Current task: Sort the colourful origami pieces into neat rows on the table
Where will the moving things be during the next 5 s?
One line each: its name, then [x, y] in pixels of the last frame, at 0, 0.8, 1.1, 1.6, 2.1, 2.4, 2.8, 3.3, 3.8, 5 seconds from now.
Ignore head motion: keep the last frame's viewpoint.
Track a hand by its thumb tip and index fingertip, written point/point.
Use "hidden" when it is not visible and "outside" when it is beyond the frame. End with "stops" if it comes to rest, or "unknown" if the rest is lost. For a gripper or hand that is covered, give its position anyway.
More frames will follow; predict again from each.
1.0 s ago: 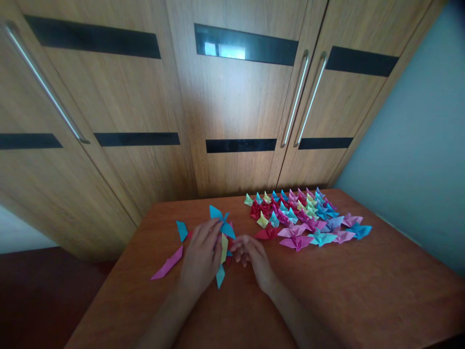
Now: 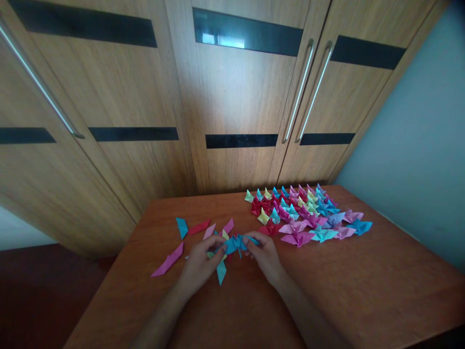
blue origami crane: [237, 244] [234, 248] [234, 243] [234, 242] [236, 247] [234, 248] [235, 242] [233, 235] [236, 238] [272, 241]
left hand: [227, 247]/[230, 251] [227, 244]/[231, 254] [227, 242]/[231, 251] [225, 240]/[224, 253] [236, 254]/[234, 251] [232, 250]/[233, 248] [225, 242]/[224, 250] [222, 238]/[222, 245] [228, 241]/[229, 249] [224, 239]/[229, 246]
right hand: [244, 240]/[241, 245] [245, 240]/[241, 249] [248, 239]/[245, 244] [249, 235]/[250, 245] [243, 240]/[240, 240] [244, 238]/[242, 240] [251, 233]/[252, 242] [253, 230]/[253, 232] [241, 245]/[244, 252] [277, 247]/[281, 251]

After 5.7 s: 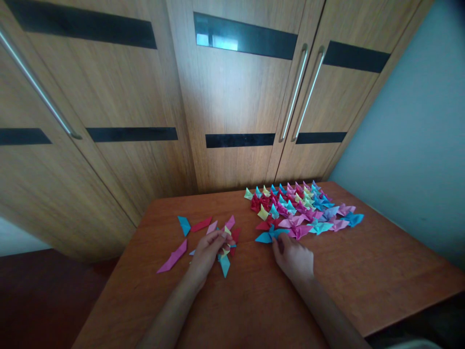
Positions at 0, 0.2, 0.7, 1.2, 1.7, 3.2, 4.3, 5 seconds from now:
yellow origami boat: [227, 239] [227, 239] [227, 239] [232, 248] [237, 240] [237, 246] [247, 270] [246, 272]
light blue origami boat: [225, 265] [225, 265] [225, 265] [224, 264] hidden hidden [198, 259] [198, 259]
pale green origami boat: [192, 262] [192, 262] [192, 262] [194, 263] [195, 264] [190, 267] [185, 269] [185, 269]
blue origami boat: [233, 245] [233, 245] [233, 245] [233, 245] [235, 247] hidden [214, 251] [214, 251]
bright pink origami boat: [230, 222] [230, 222] [230, 222] [230, 222] [230, 222] [229, 230] [223, 234] [223, 234]
left hand: [228, 234]/[232, 240] [228, 234]/[232, 241] [229, 261]/[230, 240] [223, 264]/[231, 248] [234, 253]/[233, 234] [229, 253]/[235, 239] [235, 277]/[244, 261] [239, 274]/[238, 272]
right hand: [277, 240]/[282, 244] [278, 242]/[280, 246] [257, 255]/[258, 260] [250, 254]/[245, 249] [250, 254]/[244, 250] [249, 261]/[239, 253] [247, 264]/[241, 261] [249, 264]/[245, 258]

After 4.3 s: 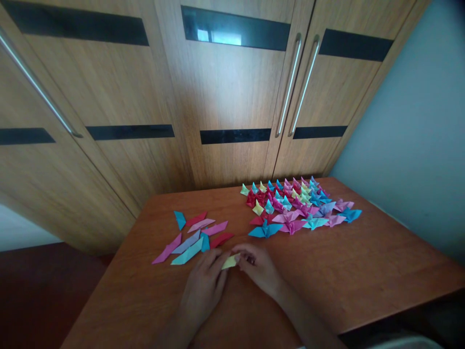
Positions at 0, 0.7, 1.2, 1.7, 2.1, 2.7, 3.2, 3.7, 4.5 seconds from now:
yellow origami boat: [230, 262] [229, 264] [227, 268] [229, 269] [228, 268] [260, 260] [276, 252] [272, 250] [269, 245]
left hand: [225, 269]/[234, 254] [228, 267]/[228, 265] [232, 271]/[231, 276] [229, 268]/[230, 271] [227, 265]/[231, 264] stops
right hand: [237, 257]/[231, 254] [239, 258]/[236, 252] [233, 268]/[232, 269] [234, 263]/[232, 269] [237, 258]/[234, 264] [272, 255]/[270, 255] [289, 247]/[286, 240] [273, 272]/[273, 252] [271, 264]/[269, 246]

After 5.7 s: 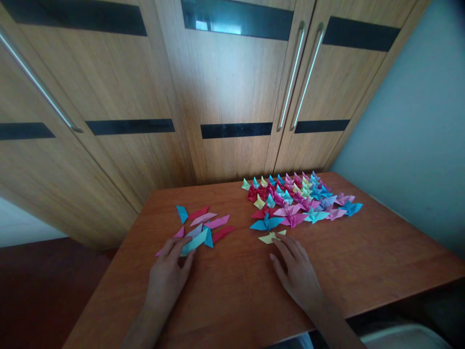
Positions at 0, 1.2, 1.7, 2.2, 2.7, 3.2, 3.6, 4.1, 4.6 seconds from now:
light blue origami boat: [194, 242] [243, 272] [241, 275] [240, 268] [296, 238] [302, 234] [297, 232] stops
pale green origami boat: [178, 249] [178, 249] [178, 249] [178, 249] [178, 249] [178, 249] [178, 249] [178, 249] [192, 243]
left hand: [193, 250]/[192, 240] [240, 274]/[242, 275] [237, 273]/[240, 278] [235, 269]/[237, 269] [234, 269]/[235, 271] [235, 272]/[237, 273] [235, 273]/[237, 274] [234, 270]/[236, 270] [192, 245]/[193, 238]
right hand: [275, 257]/[271, 241] [249, 267]/[245, 268] [246, 271]/[245, 275] [252, 264]/[250, 265] [307, 237]/[307, 235] [308, 241]/[309, 230] [295, 247]/[296, 233] [299, 245]/[301, 231] [293, 247]/[288, 243]

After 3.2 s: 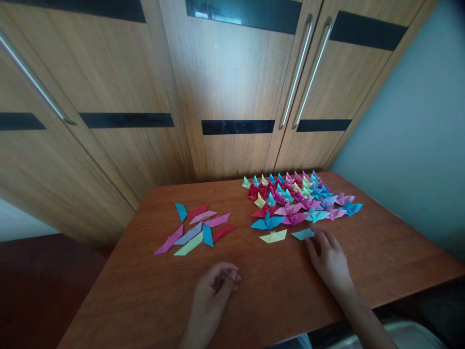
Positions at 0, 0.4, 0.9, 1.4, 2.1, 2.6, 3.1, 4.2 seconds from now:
pale green origami boat: [190, 245] [190, 245] [190, 245] [192, 243] [193, 240] [190, 234] [241, 239] [279, 243]
left hand: [237, 273]/[238, 273] [237, 273]/[238, 273] [235, 270]/[237, 270] [192, 244]/[192, 237] [186, 249]/[187, 247] [182, 244]/[180, 243] [246, 246]/[244, 242] [236, 246]/[237, 249]
right hand: [308, 240]/[310, 229] [296, 246]/[297, 232] [300, 244]/[302, 230] [294, 246]/[289, 242] [291, 249]/[284, 244] [291, 249]/[284, 244] [277, 248]/[269, 245] [286, 245]/[285, 252]

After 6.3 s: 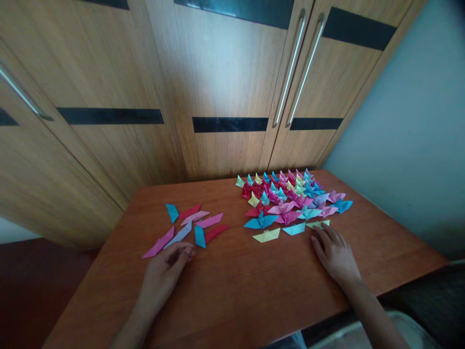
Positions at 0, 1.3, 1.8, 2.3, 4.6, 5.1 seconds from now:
blue origami boat: [200, 236] [194, 231] [219, 237] [243, 265] [339, 222] [337, 221]
left hand: [190, 249]/[193, 250] [190, 245]/[192, 240] [203, 238]/[207, 238] [239, 270]/[239, 268] [202, 251]/[207, 249] [203, 251]/[207, 249]
right hand: [314, 239]/[314, 228] [274, 254]/[264, 249] [268, 251]/[261, 247] [247, 266]/[245, 267] [342, 219]/[348, 217] [343, 218]/[349, 216]

